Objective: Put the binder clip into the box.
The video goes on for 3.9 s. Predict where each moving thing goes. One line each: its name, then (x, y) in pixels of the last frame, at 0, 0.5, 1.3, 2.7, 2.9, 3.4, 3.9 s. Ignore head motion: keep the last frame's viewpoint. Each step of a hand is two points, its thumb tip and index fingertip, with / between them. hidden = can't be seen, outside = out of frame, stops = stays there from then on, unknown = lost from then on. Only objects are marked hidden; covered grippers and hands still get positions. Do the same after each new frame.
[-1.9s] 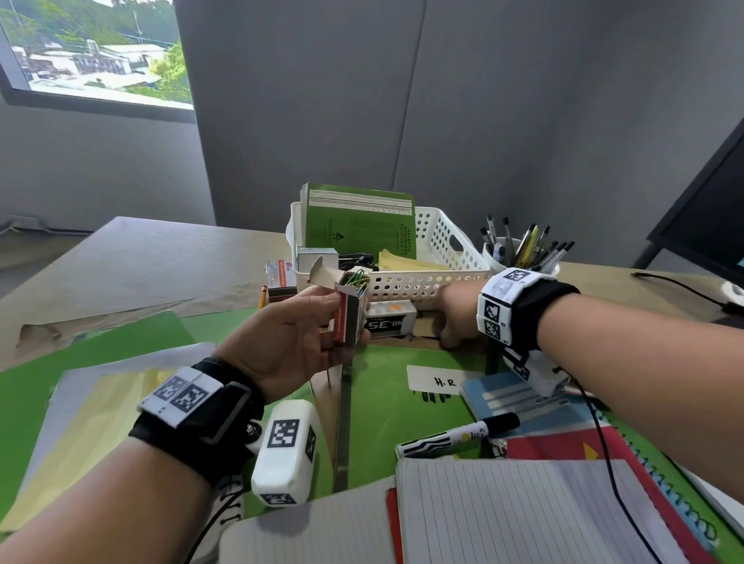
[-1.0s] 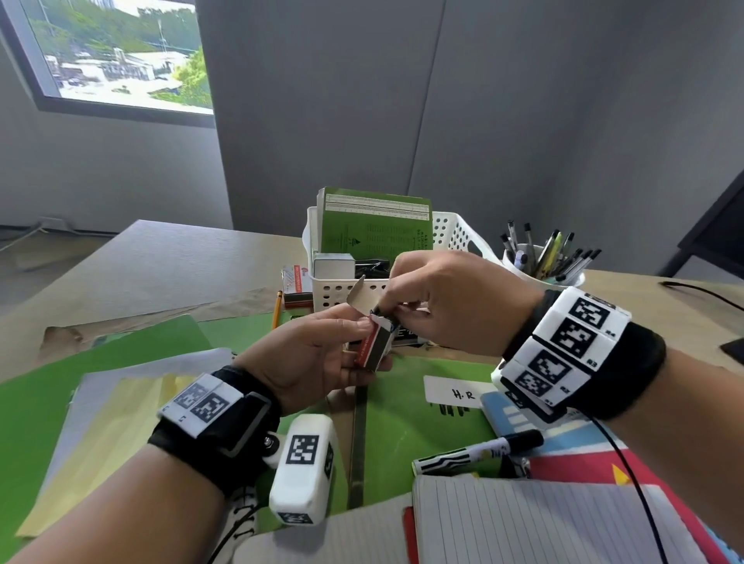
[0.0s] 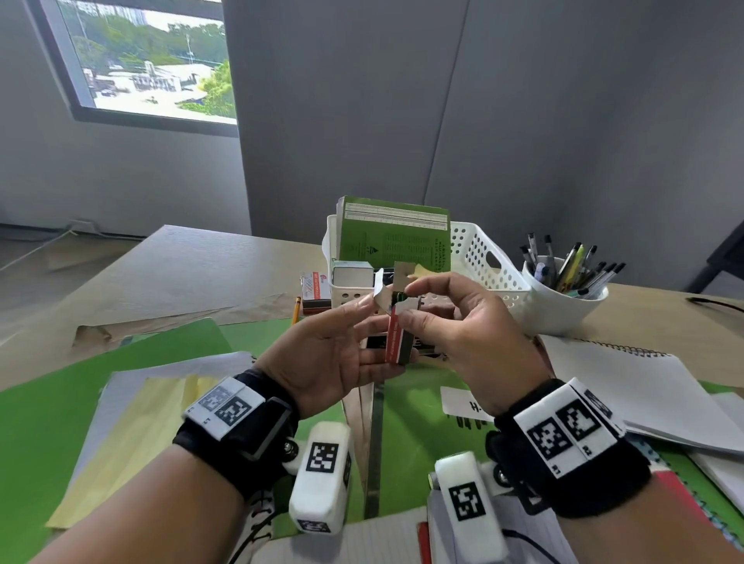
small red and white clip box: (399, 333) (400, 351) (381, 343) (386, 353) (384, 360) (427, 246) (472, 272)
left hand: (378, 302)/(406, 301) (386, 304)/(413, 313) (376, 336)/(408, 324) (400, 319)/(427, 308) (403, 322)/(429, 326) (360, 296)/(377, 303) (366, 302)/(376, 304)
right hand: (399, 317)/(408, 296) (396, 324)/(395, 314) (382, 362)/(390, 321) (388, 356)/(383, 321) (385, 355)/(386, 332) (441, 255)/(419, 238) (472, 271)/(467, 261)

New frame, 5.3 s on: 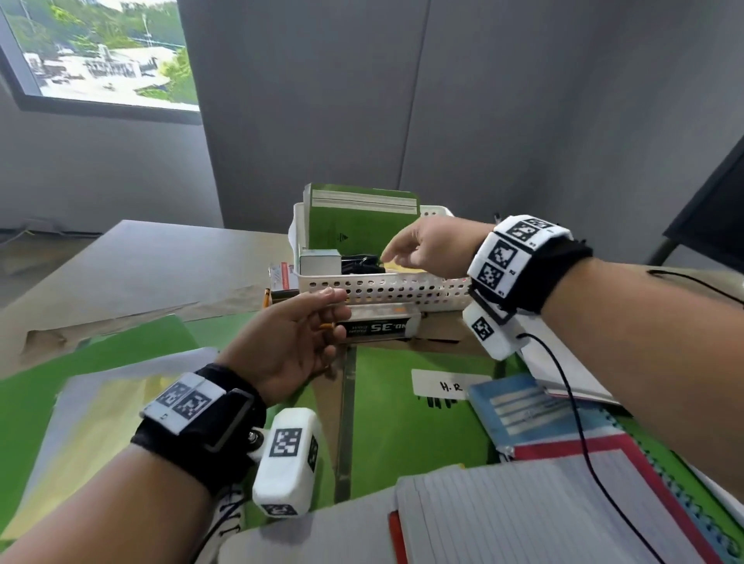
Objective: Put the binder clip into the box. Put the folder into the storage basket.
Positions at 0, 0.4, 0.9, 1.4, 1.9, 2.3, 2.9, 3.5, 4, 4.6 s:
blue spiral notebook: (537, 413) (537, 413) (503, 386) (456, 379) (444, 376) (456, 374) (421, 238) (395, 197) (389, 210) (394, 222)
left hand: (335, 294)/(347, 293) (336, 295)/(349, 294) (354, 308)/(373, 302) (379, 339)/(389, 324) (371, 335)/(386, 333) (374, 343)/(391, 330) (366, 288)/(376, 268) (333, 186)/(347, 182) (335, 204)/(332, 185) (320, 189)/(322, 157)
right hand: (399, 260)/(384, 264) (521, 360)/(490, 368) (478, 351)/(462, 339) (454, 345)/(444, 339) (470, 373)/(474, 373) (440, 290)/(405, 266) (456, 187)/(477, 169) (441, 277)/(439, 275) (441, 278)/(438, 276) (438, 276)/(436, 268)

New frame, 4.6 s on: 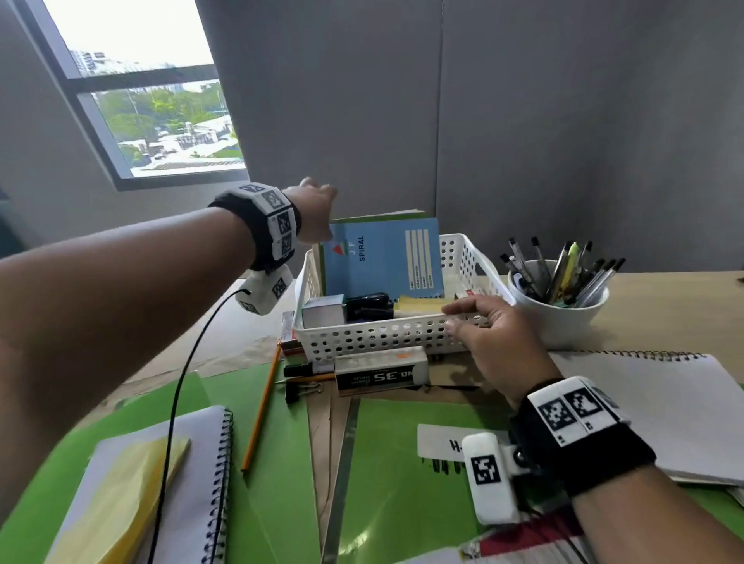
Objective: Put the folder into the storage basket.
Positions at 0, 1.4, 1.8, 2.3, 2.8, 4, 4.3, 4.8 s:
folded yellow paper: (122, 502) (135, 524) (376, 237) (399, 270) (417, 296) (427, 266) (434, 280) (420, 293)
left hand: (327, 236)/(328, 203) (182, 492)/(188, 458) (337, 232)/(354, 207) unknown
right hand: (443, 317)/(438, 310) (441, 317)/(438, 310) (478, 307)/(470, 299) (479, 306)/(473, 307) (484, 312)/(471, 308) (418, 294)/(452, 299) (421, 294)/(455, 282) (421, 296)/(446, 289)

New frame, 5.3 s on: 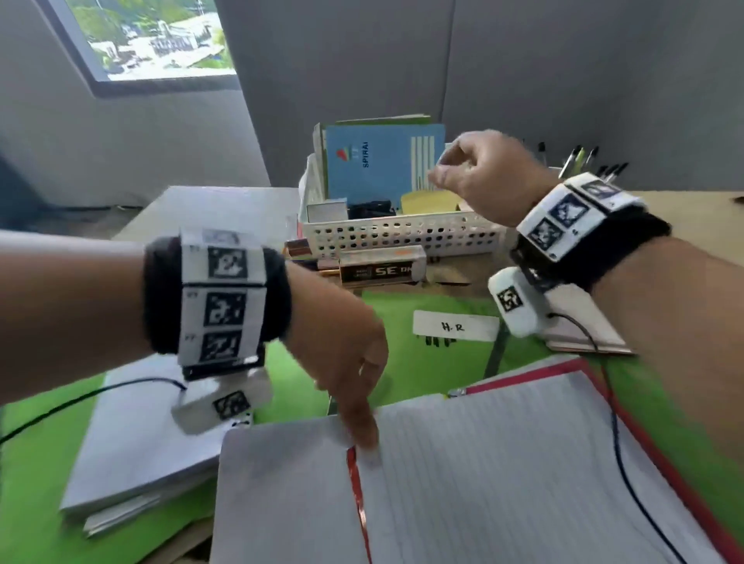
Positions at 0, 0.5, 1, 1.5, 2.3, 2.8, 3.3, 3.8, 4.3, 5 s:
red steno notebook: (511, 479) (494, 509) (440, 208) (386, 247) (338, 207) (388, 136) (376, 3) (384, 144) (390, 136) (382, 144)
left hand: (382, 449)/(358, 399) (382, 367)/(368, 364) (368, 264)/(399, 241) (332, 249)/(351, 231) (126, 101)/(122, 84) (269, 102)/(273, 74) (332, 96)/(348, 50) (366, 116)/(370, 118) (369, 124)/(373, 110) (397, 248)/(383, 234)
right hand: (427, 171)/(440, 181) (466, 509)/(430, 408) (459, 175)/(487, 149) (416, 223)/(420, 159) (501, 150)/(443, 182) (420, 225)/(417, 198) outside (410, 218)/(419, 222) (413, 219)/(418, 220) (417, 227)/(416, 223)

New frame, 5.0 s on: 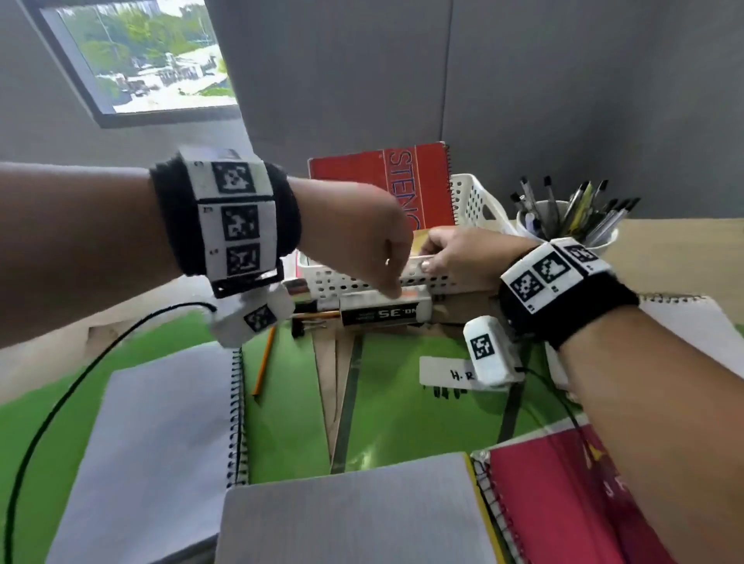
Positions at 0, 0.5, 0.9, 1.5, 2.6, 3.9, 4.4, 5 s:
yellow spiral notebook: (355, 517) outside (369, 439) (335, 262) (343, 257) (388, 139) (394, 190) (394, 191)
left hand: (401, 295)/(385, 280) (395, 554)/(395, 492) (335, 371)/(363, 375) (305, 244)/(357, 238) (333, 295)/(336, 242) (365, 117)/(375, 101) (371, 194)/(369, 159) (370, 170)/(368, 142)
right hand: (421, 266)/(420, 262) (421, 262)/(420, 259) (427, 215)/(426, 224) (339, 313)/(365, 285) (408, 242)/(408, 228) (445, 258)/(445, 250) stops

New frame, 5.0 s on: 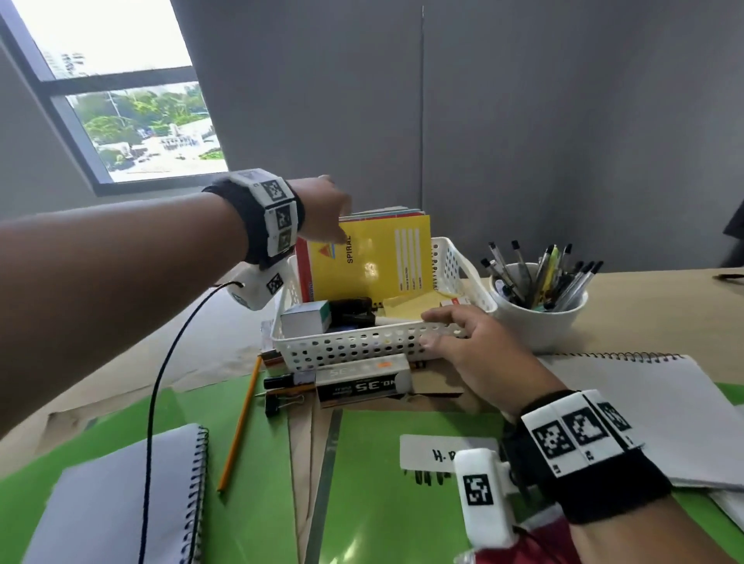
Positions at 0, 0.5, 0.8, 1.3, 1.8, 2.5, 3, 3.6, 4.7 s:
green spiral notebook with white pages: (120, 500) (120, 500) (125, 553) (339, 264) (377, 307) (353, 293) (386, 278) (393, 269) (370, 207)
left hand: (345, 240)/(343, 214) (182, 499)/(245, 400) (182, 500)/(202, 441) (223, 223)/(245, 232) (341, 333)/(314, 286) (281, 300)/(319, 289) (289, 331)/(325, 312) (250, 313)/(271, 276) (325, 177)/(354, 180)
right hand: (418, 334)/(417, 318) (415, 334)/(413, 319) (409, 335)/(411, 320) (510, 249)/(418, 256) (404, 301)/(394, 282) (393, 288)/(397, 275) (436, 261)/(440, 223) (471, 251)/(476, 235) (408, 330)/(390, 331)

